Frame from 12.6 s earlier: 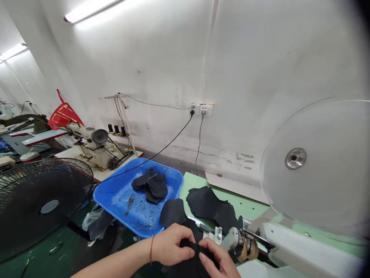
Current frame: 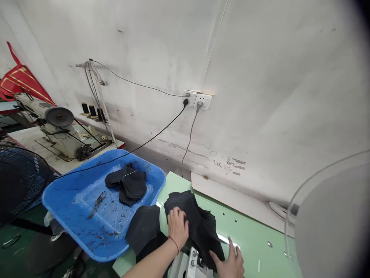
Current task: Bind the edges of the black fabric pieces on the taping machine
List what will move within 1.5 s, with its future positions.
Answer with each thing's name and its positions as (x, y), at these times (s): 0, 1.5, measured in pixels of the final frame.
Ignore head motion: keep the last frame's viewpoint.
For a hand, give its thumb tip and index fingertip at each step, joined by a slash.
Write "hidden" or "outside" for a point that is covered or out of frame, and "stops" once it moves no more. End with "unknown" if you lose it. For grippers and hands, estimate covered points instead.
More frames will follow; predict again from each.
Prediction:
black fabric piece: (195, 225) (190, 238)
black fabric piece: (147, 234) outside
left hand: (188, 225)/(185, 216) outside
right hand: (213, 246)/(222, 241) outside/(148, 269)

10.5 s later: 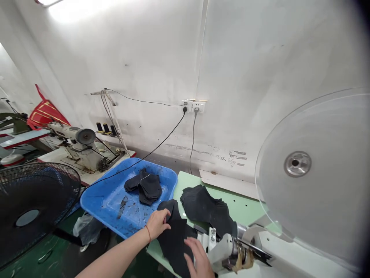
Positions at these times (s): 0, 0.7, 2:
black fabric piece: (175, 237) (173, 246) outside
left hand: (169, 225)/(169, 217) (166, 228)/(173, 213) outside

